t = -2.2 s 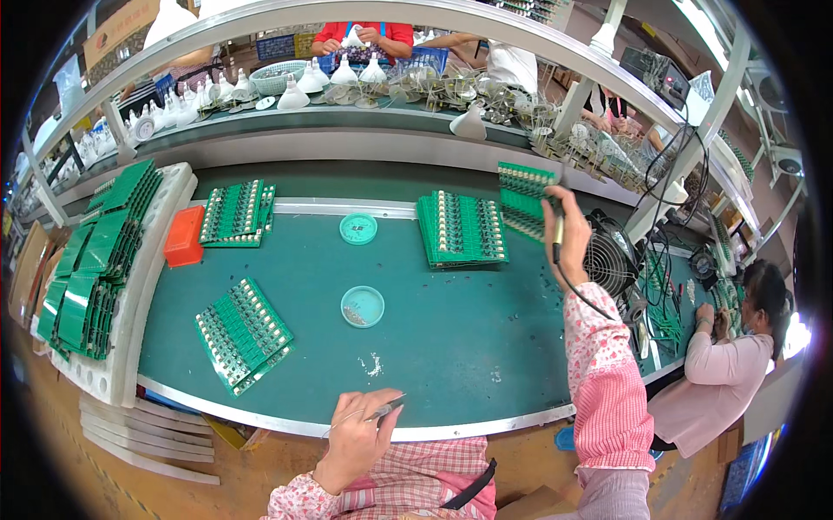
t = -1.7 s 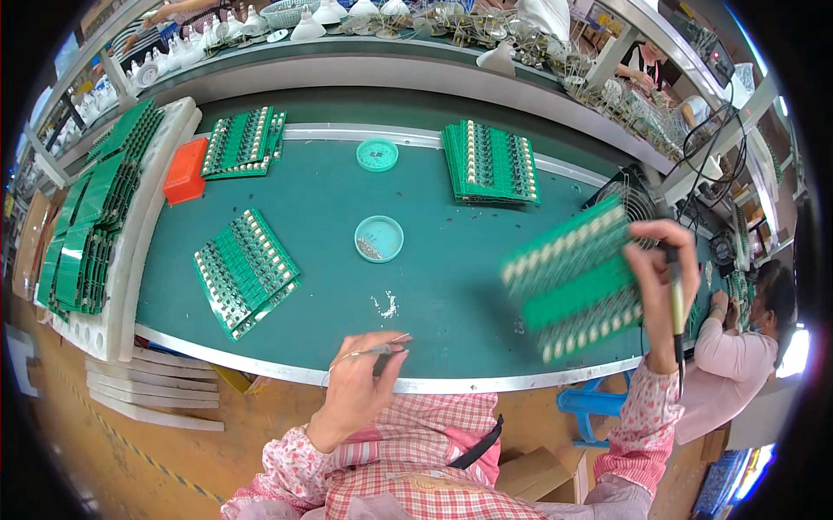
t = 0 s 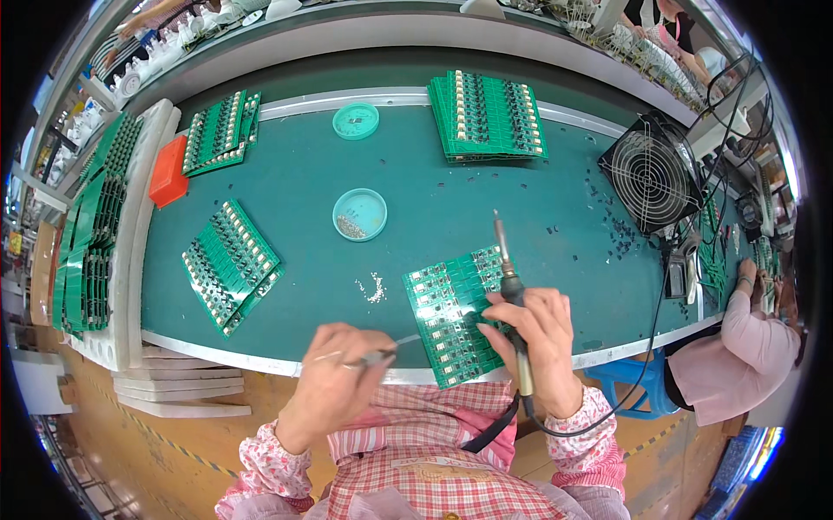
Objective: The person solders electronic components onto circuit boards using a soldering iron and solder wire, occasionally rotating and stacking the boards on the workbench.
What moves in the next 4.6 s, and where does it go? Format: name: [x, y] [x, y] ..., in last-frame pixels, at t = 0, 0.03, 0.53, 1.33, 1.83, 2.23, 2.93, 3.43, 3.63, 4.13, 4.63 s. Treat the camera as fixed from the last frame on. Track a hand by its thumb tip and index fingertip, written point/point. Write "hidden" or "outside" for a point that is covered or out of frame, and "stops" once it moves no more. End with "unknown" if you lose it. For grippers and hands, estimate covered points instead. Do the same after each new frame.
soldering iron: [513, 302] [507, 303] [593, 292] [552, 311] [537, 321] [543, 328] [542, 334] [517, 317] [515, 318] [513, 323] [503, 326]
metal tweezers: [371, 357] [361, 352] [314, 302] [316, 292] [342, 295] [378, 295] [384, 303] [388, 303] stops
thin solder wire: [341, 354] [328, 351] [310, 307] [303, 299] [322, 301] [359, 300] [361, 310] stops
left hand: [380, 370]/[394, 354] [378, 363]/[388, 349] [343, 311]/[338, 298] [340, 295]/[336, 285] [364, 297]/[363, 289] [397, 299]/[399, 290] [401, 301]/[404, 290] stops
right hand: [483, 343]/[482, 324] [484, 337]/[482, 317] [570, 301]/[569, 285] [529, 325]/[533, 316] [510, 337]/[516, 318] [516, 343]/[523, 322] [515, 343]/[526, 324] [506, 330]/[519, 311] [503, 331]/[517, 312] [497, 323]/[507, 313] [473, 320]/[486, 314]

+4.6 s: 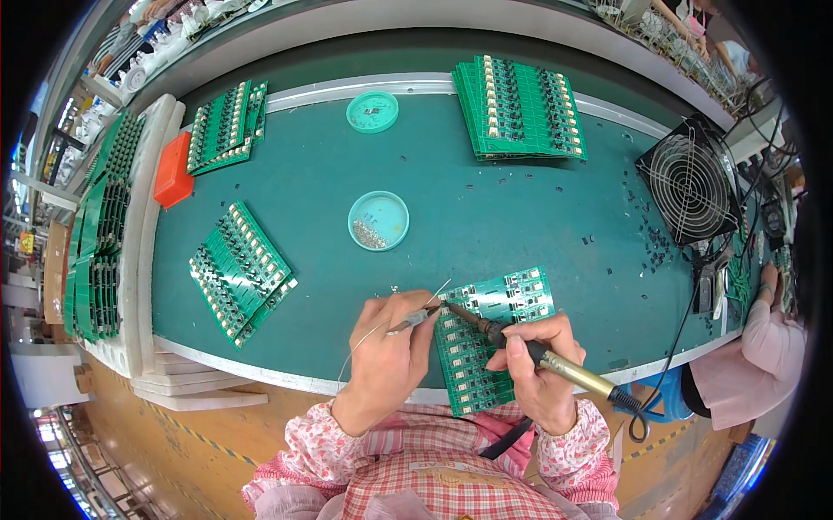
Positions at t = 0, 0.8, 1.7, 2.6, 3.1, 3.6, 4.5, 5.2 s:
soldering iron: [531, 348] [514, 374] [533, 324] [544, 328] [544, 328] [544, 328] [553, 338] [555, 354]
metal tweezers: [413, 318] [412, 318] [351, 313] [360, 327] [361, 330] [360, 332] [405, 316] [410, 318]
thin solder wire: [384, 324] [384, 323] [334, 320] [341, 333] [342, 335] [340, 339] [371, 324] [373, 326]
left hand: [427, 316]/[431, 303] [428, 316]/[432, 305] [376, 315]/[377, 303] [385, 326]/[387, 317] [387, 328]/[390, 320] [384, 329]/[388, 323] [422, 318]/[426, 312] [427, 317]/[433, 306]
right hand: [500, 341]/[513, 335] [480, 362]/[499, 352] [507, 344]/[516, 309] [518, 344]/[532, 314] [517, 344]/[530, 314] [516, 345]/[529, 315] [527, 346]/[543, 320] [527, 368]/[542, 345]

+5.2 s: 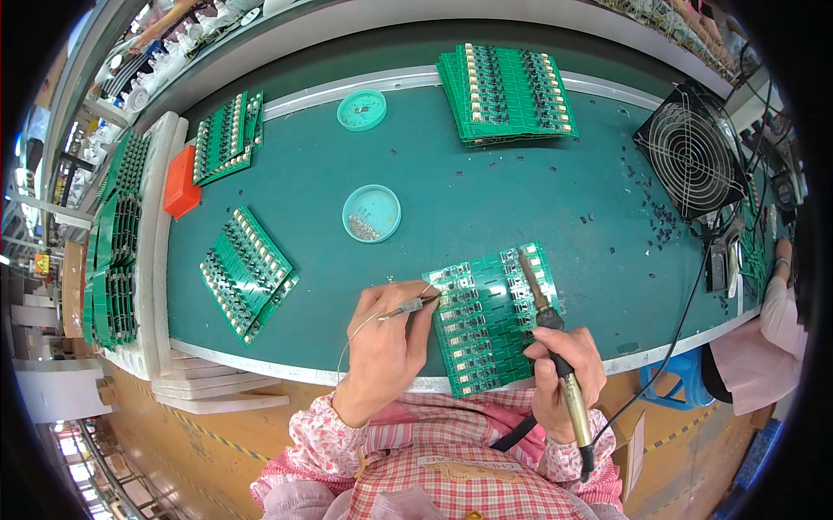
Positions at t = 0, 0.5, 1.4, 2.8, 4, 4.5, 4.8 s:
soldering iron: [554, 338] [542, 341] [533, 346] [555, 330] stops
metal tweezers: [407, 307] [411, 306] [411, 306] [395, 296] [367, 309] stops
thin solder wire: [372, 316] [376, 316] [377, 317] [369, 304] [340, 319] stops
left hand: [426, 306]/[430, 294] [426, 306]/[430, 295] [427, 308]/[431, 295] [418, 302]/[419, 292] [390, 310]/[389, 293] stops
right hand: [527, 353]/[539, 329] [540, 360]/[539, 335] [512, 343]/[514, 331] [532, 328]/[534, 312] [534, 338]/[540, 321] stops

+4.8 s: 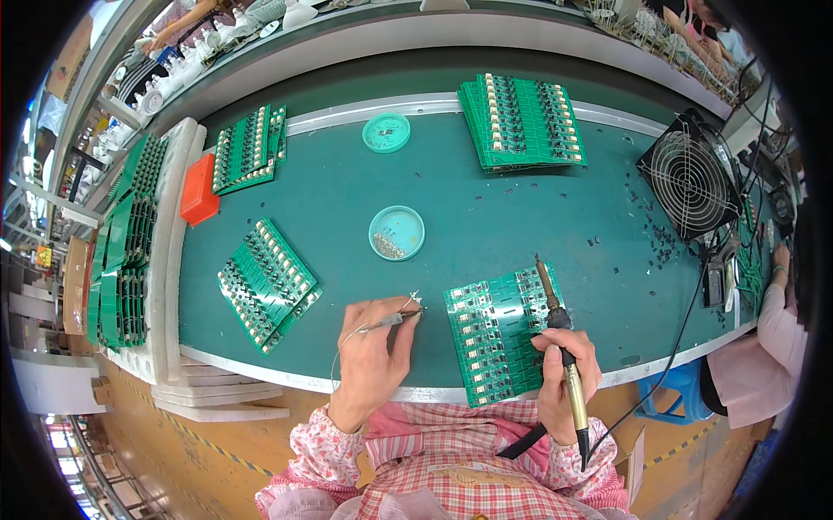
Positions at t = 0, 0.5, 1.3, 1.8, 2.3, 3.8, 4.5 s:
soldering iron: [564, 344] [558, 345] [566, 334] [565, 322] [565, 318] [561, 349] [559, 351]
metal tweezers: [389, 320] [391, 311] [404, 311] [405, 305] [409, 304] [406, 332] [422, 334]
thin solder wire: [362, 329] [366, 317] [374, 322] [374, 320] [376, 316] [380, 341] [392, 344]
left hand: [410, 321]/[411, 308] [409, 316]/[412, 309] [422, 316]/[421, 306] [426, 312]/[421, 305] [427, 308]/[423, 299] [434, 335]/[437, 325] [442, 335]/[447, 322]

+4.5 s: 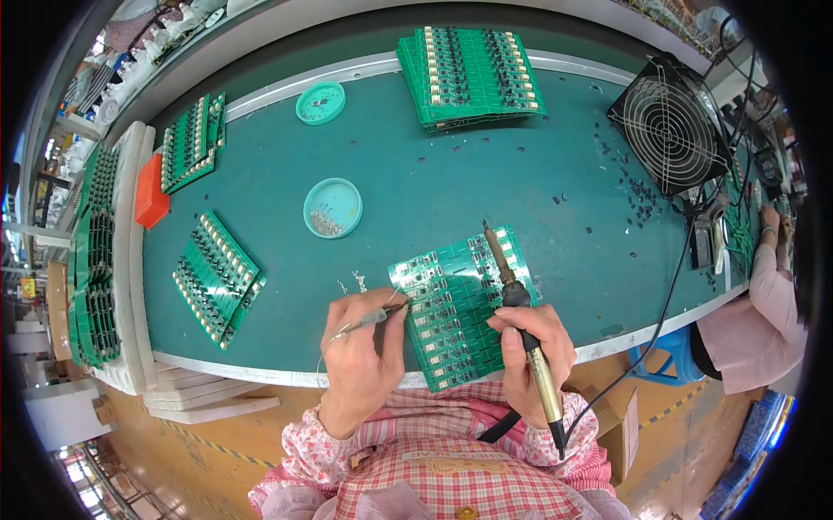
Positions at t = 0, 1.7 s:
soldering iron: [525, 328] [507, 356]
right hand: [497, 328]/[504, 312] [485, 353]/[490, 342]

